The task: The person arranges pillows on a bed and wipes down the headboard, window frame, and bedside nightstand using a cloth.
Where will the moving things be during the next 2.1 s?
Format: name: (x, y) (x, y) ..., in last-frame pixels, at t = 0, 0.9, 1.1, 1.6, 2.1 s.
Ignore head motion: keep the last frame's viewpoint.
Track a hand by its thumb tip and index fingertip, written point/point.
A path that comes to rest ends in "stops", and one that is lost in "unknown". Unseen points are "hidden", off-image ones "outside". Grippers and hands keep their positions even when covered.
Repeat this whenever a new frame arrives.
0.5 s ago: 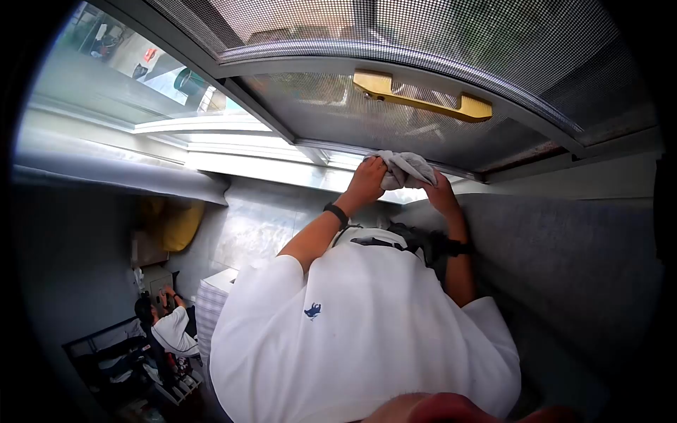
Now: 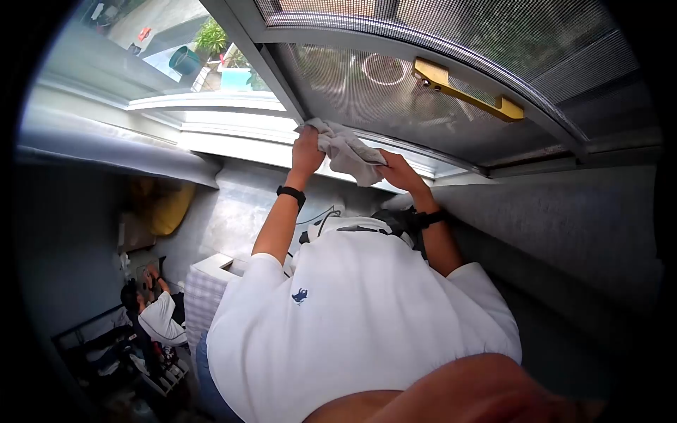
light grey cloth: (349, 151) (400, 151) (376, 143) (353, 140) (354, 156)
left hand: (323, 145)/(319, 129) (372, 158)/(378, 145) (346, 152)/(354, 138) (333, 148)/(335, 137) (334, 150)/(340, 137)
right hand: (376, 166)/(369, 156) (387, 160)/(395, 148) (368, 157)/(365, 150) (344, 146)/(345, 132) (420, 87)/(449, 77)

